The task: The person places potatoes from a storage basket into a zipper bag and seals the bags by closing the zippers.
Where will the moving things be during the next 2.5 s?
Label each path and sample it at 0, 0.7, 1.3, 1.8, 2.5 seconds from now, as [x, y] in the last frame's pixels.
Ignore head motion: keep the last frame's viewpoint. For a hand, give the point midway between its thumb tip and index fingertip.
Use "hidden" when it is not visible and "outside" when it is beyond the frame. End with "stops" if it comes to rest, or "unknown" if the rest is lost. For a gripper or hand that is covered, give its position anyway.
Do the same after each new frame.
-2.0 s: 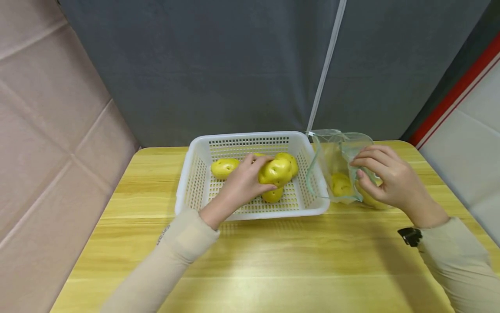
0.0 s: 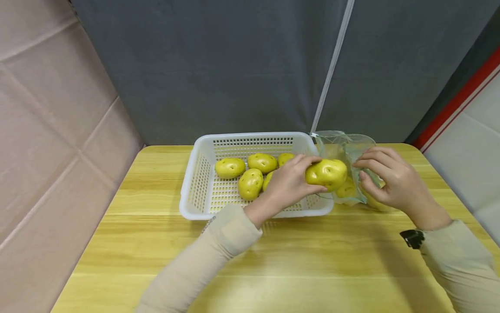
yellow potato: [327, 174] [333, 179] [335, 185] [340, 185] [343, 185]
left hand: [326, 175] [334, 176] [335, 169] [332, 169] unknown

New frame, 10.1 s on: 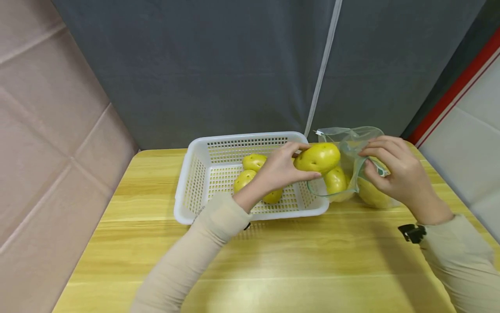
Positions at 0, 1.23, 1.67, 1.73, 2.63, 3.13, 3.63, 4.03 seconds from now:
clear zipper bag with green trim: [352, 169] [353, 168] [354, 168] [354, 168] [360, 169] [367, 169] [366, 159] hidden
yellow potato: [318, 158] [337, 177] [344, 173] stops
left hand: [316, 162] [329, 167] [324, 190] [323, 191] [327, 186] [337, 168] [337, 138] unknown
right hand: [367, 158] [367, 157] [370, 155] [371, 155] [385, 152] [394, 147] [412, 119] unknown

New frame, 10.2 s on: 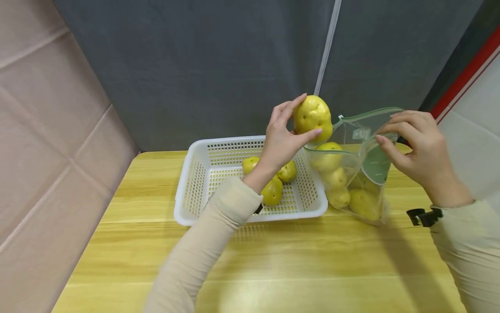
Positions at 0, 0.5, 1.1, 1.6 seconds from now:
yellow potato: [313, 120] [332, 130] [348, 137] [355, 176]
left hand: [315, 112] [334, 124] [347, 126] unknown

